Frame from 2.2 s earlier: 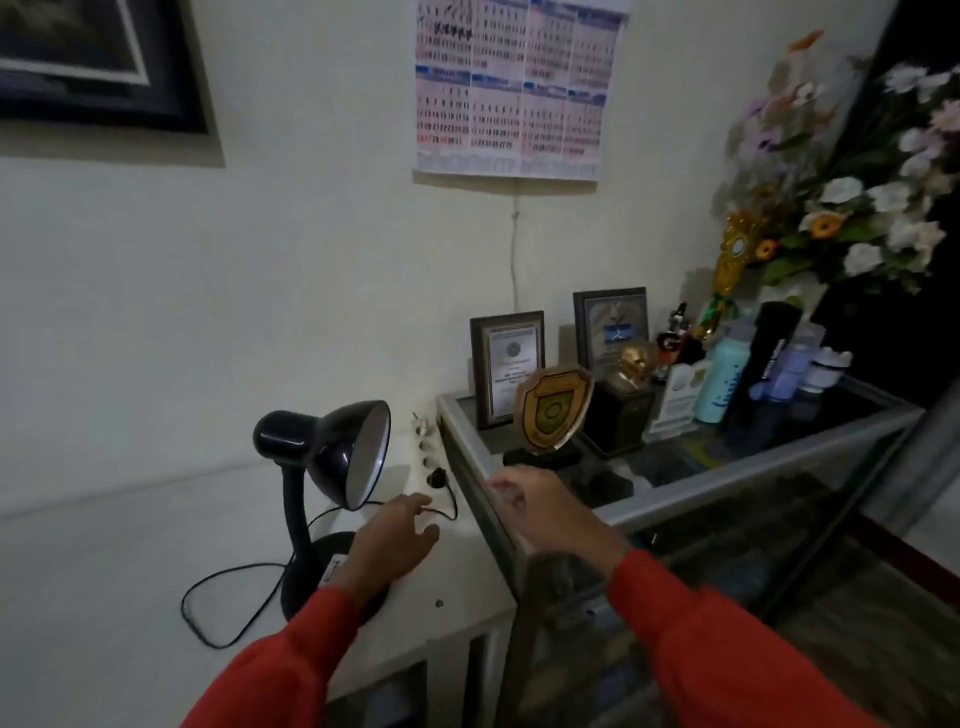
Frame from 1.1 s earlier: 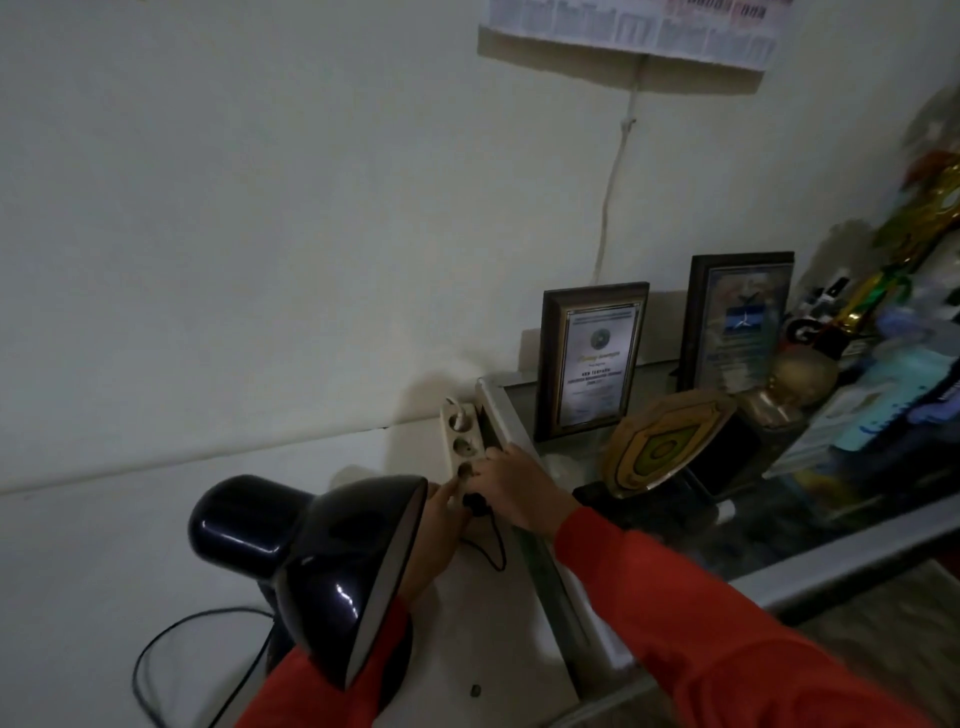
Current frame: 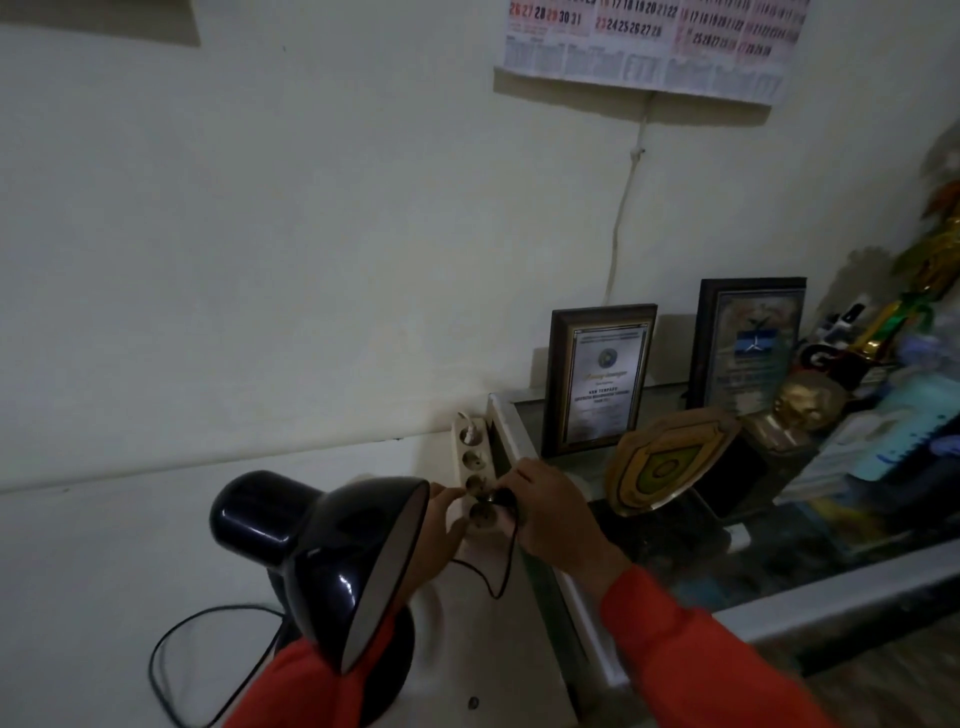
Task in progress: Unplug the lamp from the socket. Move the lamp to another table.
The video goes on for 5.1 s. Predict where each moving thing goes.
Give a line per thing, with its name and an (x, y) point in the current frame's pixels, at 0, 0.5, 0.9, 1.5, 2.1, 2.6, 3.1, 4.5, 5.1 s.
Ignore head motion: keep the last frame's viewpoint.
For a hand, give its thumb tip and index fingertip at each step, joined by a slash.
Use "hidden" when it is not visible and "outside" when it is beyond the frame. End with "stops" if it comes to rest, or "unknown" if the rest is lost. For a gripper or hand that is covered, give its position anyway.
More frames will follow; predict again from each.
black desk lamp: (327, 570) (327, 570) (327, 570) (348, 563) (349, 567) (342, 570) (343, 576) (602, 579) outside
black lamp plug: (504, 497) (512, 542) (497, 547) (479, 584) (498, 605) (491, 618) (491, 613) outside hidden
left hand: (468, 514)/(464, 482) (428, 601)/(443, 573) (320, 653)/(350, 646) (317, 648)/(300, 598) (315, 604)/(325, 600) (289, 599)/(314, 614) (291, 600)/(314, 612) (488, 615)/(501, 663) outside
right hand: (506, 510)/(503, 496) (517, 557)/(516, 529) (498, 570)/(500, 541) (478, 606)/(480, 578) (497, 628)/(500, 601) (489, 638)/(490, 620) (490, 632)/(492, 608) outside unknown

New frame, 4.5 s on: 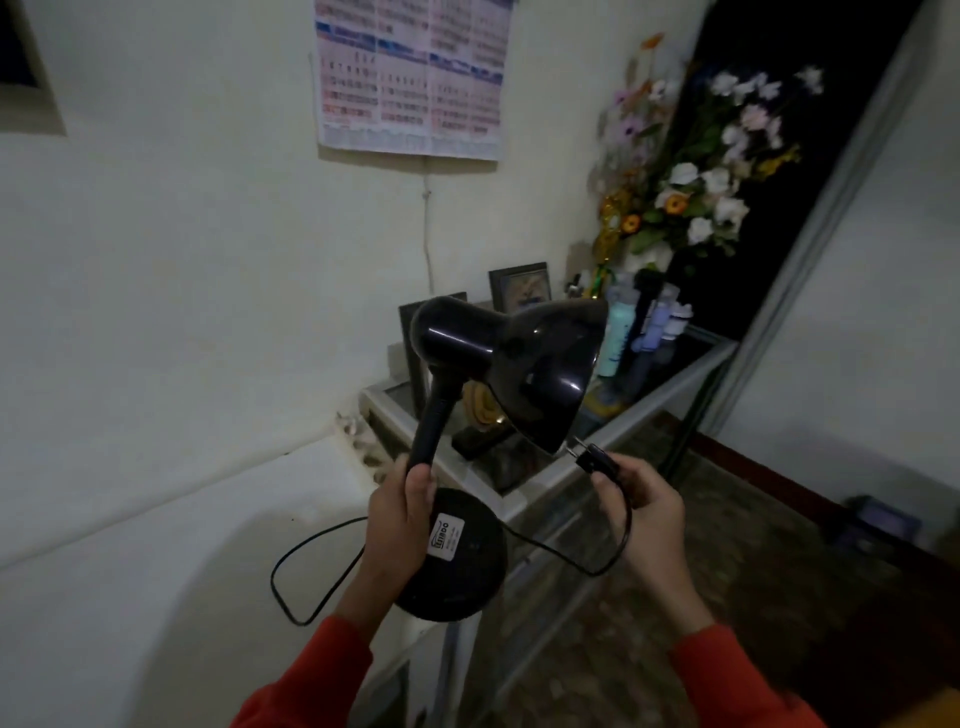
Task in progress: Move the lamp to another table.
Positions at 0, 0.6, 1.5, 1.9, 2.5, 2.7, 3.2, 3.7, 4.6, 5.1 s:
black desk lamp: (473, 420) (710, 483) outside outside hidden hidden outside outside outside outside
black lamp plug: (597, 461) outside outside hidden hidden hidden hidden hidden outside outside
left hand: (420, 461)/(434, 486) (683, 538)/(702, 574) outside outside outside outside outside outside outside outside
right hand: (595, 477)/(594, 460) outside outside unknown

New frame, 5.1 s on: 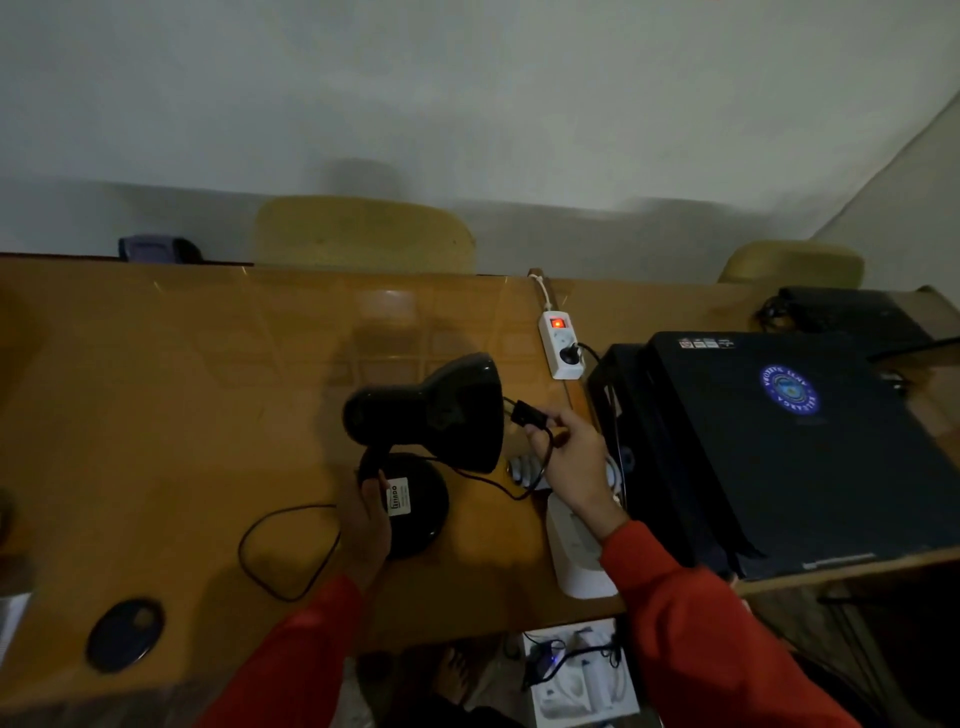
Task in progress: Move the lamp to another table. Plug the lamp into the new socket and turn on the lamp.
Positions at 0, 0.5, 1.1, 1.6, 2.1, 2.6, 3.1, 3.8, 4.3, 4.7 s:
black lamp plug: (528, 416) (563, 423) (603, 401) (592, 346) (574, 333) (562, 339) (558, 343) (572, 331) (566, 336) (566, 336)
left hand: (371, 474)/(385, 485) (387, 562)/(371, 535) (513, 439)/(515, 446) (518, 391)/(508, 375) (514, 389)/(492, 361) (518, 389)/(492, 364) (518, 391)/(492, 366) (516, 414)/(508, 394) (466, 515)/(470, 489) (363, 503)/(356, 471)
right hand: (531, 426)/(530, 413) (567, 441)/(568, 427) (617, 411)/(605, 390) (609, 343)/(599, 326) (586, 323)/(574, 322) (579, 321)/(561, 324) (567, 326)/(566, 328) (572, 350)/(565, 327) (504, 474)/(496, 456) (406, 539)/(425, 480)

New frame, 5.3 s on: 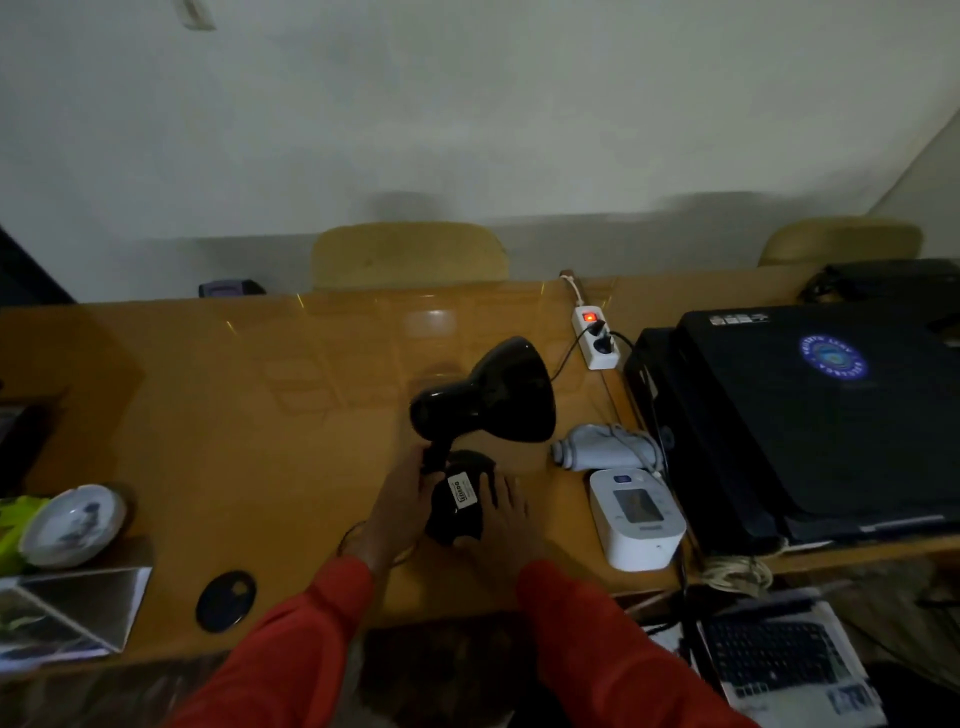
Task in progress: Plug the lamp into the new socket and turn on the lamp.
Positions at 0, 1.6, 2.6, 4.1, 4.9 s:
black desk lamp: (477, 432) (546, 423) (556, 438) (555, 442) (551, 446)
left hand: (436, 470)/(443, 449) (496, 542)/(506, 489) (500, 566)/(530, 521) (523, 546)/(530, 512) (527, 525)/(527, 484)
right hand: (453, 537)/(487, 473) (519, 450)/(539, 401) (573, 457)/(581, 394) (583, 473)/(583, 407) (561, 559)/(559, 525)

